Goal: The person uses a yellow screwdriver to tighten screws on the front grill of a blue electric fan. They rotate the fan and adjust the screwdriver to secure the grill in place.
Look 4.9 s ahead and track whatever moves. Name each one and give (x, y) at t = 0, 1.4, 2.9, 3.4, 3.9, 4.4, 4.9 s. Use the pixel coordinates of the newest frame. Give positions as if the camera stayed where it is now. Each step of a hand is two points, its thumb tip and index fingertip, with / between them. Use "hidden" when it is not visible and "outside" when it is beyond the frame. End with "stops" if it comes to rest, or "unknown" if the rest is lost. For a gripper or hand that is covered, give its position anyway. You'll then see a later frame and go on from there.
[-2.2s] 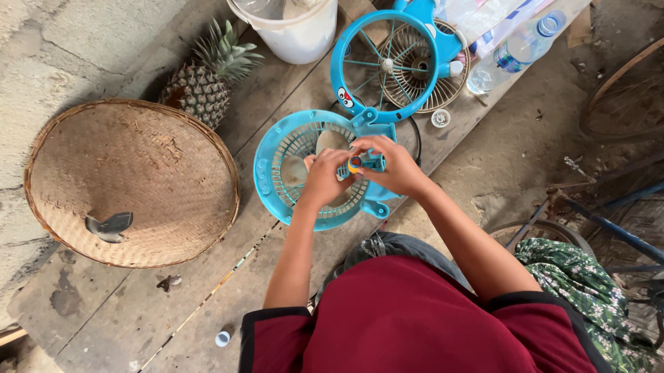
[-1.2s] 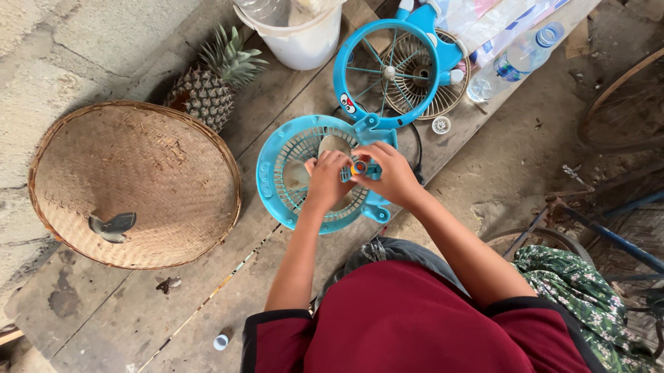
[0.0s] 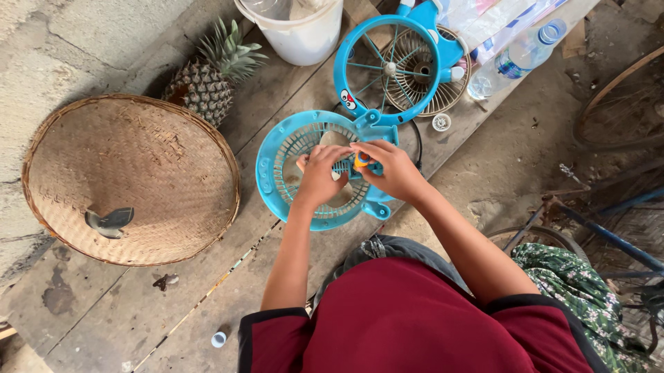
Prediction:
left hand: (345, 177)/(352, 151) (342, 178)/(348, 157) (361, 176)/(358, 159) stops
right hand: (363, 171)/(353, 144) (360, 177)/(349, 157) (358, 181)/(350, 160) (354, 177)/(353, 162) (358, 180)/(347, 170) (356, 180)/(349, 161) (350, 175)/(346, 150)

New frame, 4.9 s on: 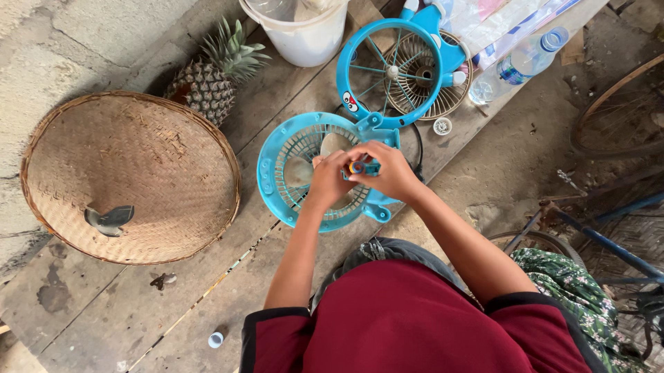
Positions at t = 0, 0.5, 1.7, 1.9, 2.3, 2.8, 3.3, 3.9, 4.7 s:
right hand: (353, 177)/(349, 153) (362, 176)/(356, 150) (363, 180)/(358, 159) (359, 178)/(358, 160) (361, 178)/(353, 154) (363, 181)/(351, 160) (356, 185)/(351, 166) (360, 180)/(347, 159) (365, 180)/(351, 158)

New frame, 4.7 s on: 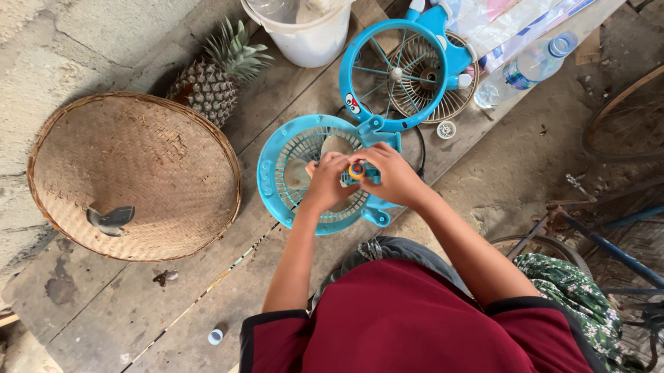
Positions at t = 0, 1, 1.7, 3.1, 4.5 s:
yellow screwdriver: (356, 171) (355, 170) (357, 170) (371, 157) (365, 165)
left hand: (359, 186)/(359, 164) (357, 181)/(355, 163) (355, 182)/(354, 166) (341, 184)/(349, 168) (343, 182)/(352, 172)
right hand: (365, 182)/(350, 160) (354, 185)/(351, 162) (357, 182)/(352, 157) (373, 166)/(380, 144) (370, 175)/(371, 154)

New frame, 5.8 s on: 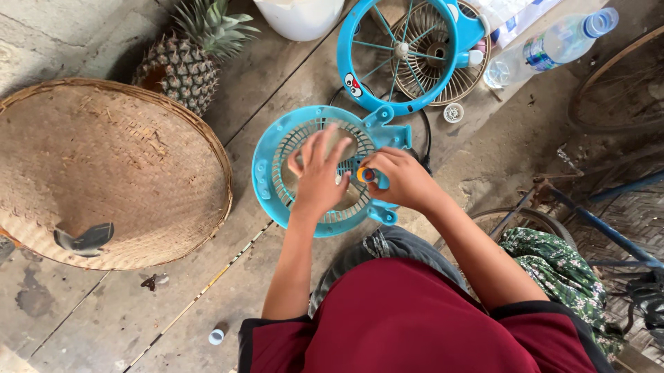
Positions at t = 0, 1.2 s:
left hand: (348, 179)/(348, 142) (364, 182)/(364, 165)

